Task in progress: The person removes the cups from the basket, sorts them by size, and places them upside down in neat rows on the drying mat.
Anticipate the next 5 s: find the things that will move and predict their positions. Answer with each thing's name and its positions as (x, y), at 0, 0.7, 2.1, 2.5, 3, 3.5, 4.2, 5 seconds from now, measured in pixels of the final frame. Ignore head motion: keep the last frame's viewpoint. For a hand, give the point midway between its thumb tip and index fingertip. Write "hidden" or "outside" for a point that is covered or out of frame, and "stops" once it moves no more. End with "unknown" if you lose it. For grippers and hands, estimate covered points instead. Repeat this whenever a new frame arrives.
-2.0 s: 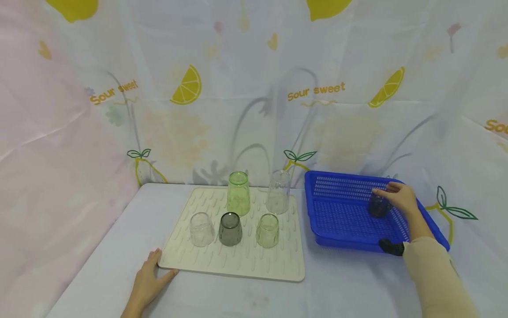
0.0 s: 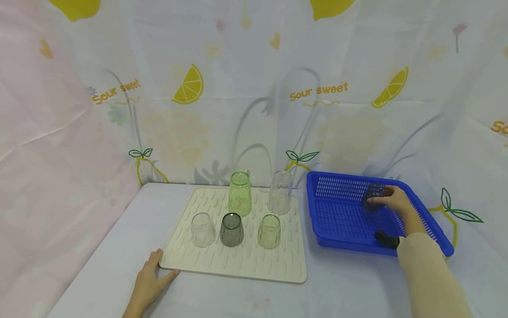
amber glass cup: (375, 198) (373, 186) (341, 203) (327, 213) (306, 227) (287, 235) (277, 239) (274, 238)
left hand: (165, 263) (164, 263) (180, 246) (220, 237) (257, 236) (272, 238) (275, 238) (269, 233)
right hand: (375, 194) (372, 180) (340, 198) (325, 209) (302, 223) (282, 233) (273, 237) (263, 254)

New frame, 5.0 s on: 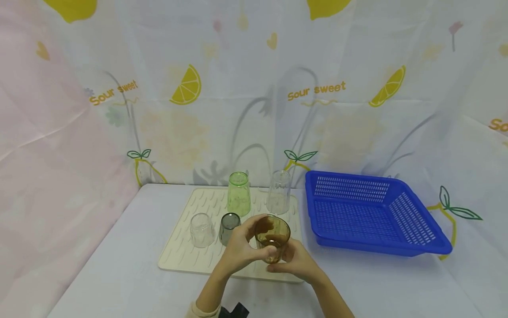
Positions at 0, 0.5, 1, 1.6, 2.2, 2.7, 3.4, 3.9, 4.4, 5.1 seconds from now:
amber glass cup: (272, 238) (275, 241) (275, 244) (274, 236) (266, 223) (257, 218) (229, 205) (204, 203) (191, 206) (176, 210)
left hand: (268, 232) (260, 241) (264, 255) (237, 255) (174, 267) (162, 272) (165, 263) stops
right hand: (261, 254) (278, 244) (278, 235) (275, 227) (265, 213) (255, 207) (225, 196) (198, 194) (180, 199) (164, 203)

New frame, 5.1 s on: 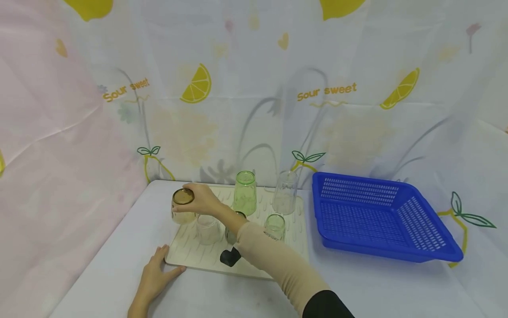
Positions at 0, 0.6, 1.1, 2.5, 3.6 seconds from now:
amber glass cup: (183, 207) (186, 215) (187, 223) stops
right hand: (172, 199) (175, 210) (178, 222) (176, 223) (213, 212)

